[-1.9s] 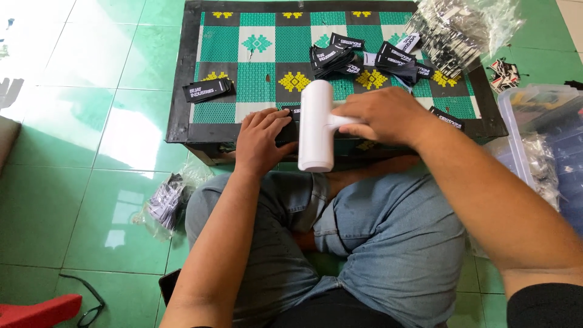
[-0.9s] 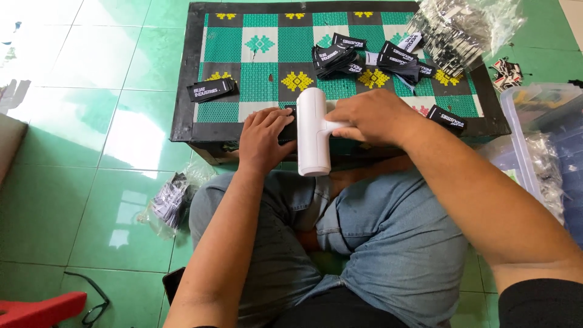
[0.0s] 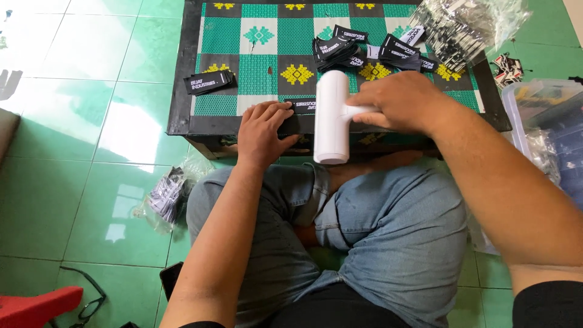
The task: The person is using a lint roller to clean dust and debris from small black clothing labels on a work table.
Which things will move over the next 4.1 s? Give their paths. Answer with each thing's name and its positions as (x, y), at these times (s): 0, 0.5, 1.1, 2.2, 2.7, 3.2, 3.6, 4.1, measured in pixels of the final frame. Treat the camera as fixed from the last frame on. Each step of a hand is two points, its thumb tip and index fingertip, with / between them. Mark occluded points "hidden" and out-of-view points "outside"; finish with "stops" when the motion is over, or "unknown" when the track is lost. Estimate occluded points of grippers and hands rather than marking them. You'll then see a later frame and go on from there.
white lint roller: (332, 117) (328, 127) (317, 125) (320, 128) (341, 121) (365, 113) (353, 117) (317, 123)
black clothing label with white back: (302, 106) (301, 106) (296, 106) (297, 106) (303, 109) (302, 122) (298, 117) (295, 108)
left hand: (296, 137)/(291, 113) (297, 137)/(292, 113) (297, 137)/(291, 114) (296, 137)/(290, 115) (299, 138)/(292, 116) (295, 126)/(296, 122) (284, 121)/(285, 113) (297, 138)/(290, 113)
right hand: (354, 115)/(354, 107) (346, 126)/(346, 119) (335, 126)/(337, 118) (339, 130)/(340, 121) (363, 122)/(360, 116) (394, 119)/(382, 103) (379, 125)/(372, 109) (340, 129)/(337, 114)

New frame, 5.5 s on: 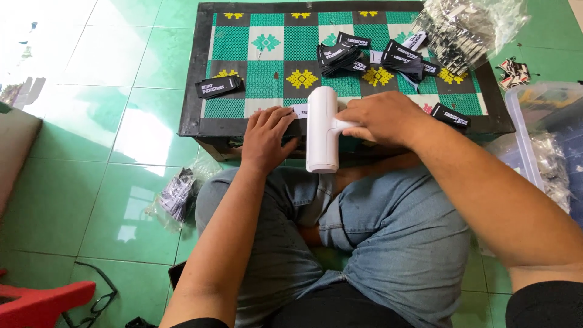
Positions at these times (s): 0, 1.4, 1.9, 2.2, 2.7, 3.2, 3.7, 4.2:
white lint roller: (322, 128) (345, 119) (350, 128) (343, 127) (317, 126) (329, 127) (309, 125) (329, 128)
black clothing label with white back: (302, 110) (301, 106) (275, 101) (301, 112) (297, 111) (302, 112) stops
left hand: (297, 139)/(294, 116) (296, 138)/(291, 116) (303, 134)/(286, 105) (314, 145)/(306, 111) (300, 143)/(294, 114) (299, 141)/(293, 116) stops
right hand: (343, 133)/(344, 122) (368, 122)/(364, 114) (376, 134)/(368, 122) (370, 134)/(362, 121) (339, 133)/(336, 119) (349, 130)/(348, 121) (328, 129)/(325, 118) (348, 131)/(350, 120)

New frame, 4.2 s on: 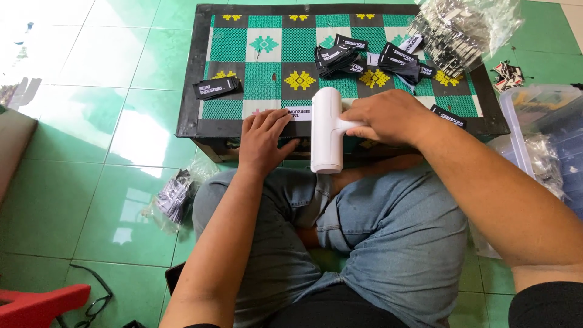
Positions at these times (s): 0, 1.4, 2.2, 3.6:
white lint roller: (327, 129) (310, 127) (335, 131) (366, 66)
black clothing label with white back: (301, 113) (290, 110) (302, 113) (261, 109)
left hand: (296, 140)/(290, 117) (293, 139)/(290, 117) (293, 140)/(290, 118) (253, 107)/(253, 102)
right hand: (346, 132)/(348, 122) (329, 131)/(326, 120) (355, 137)/(356, 125) (366, 88)/(374, 91)

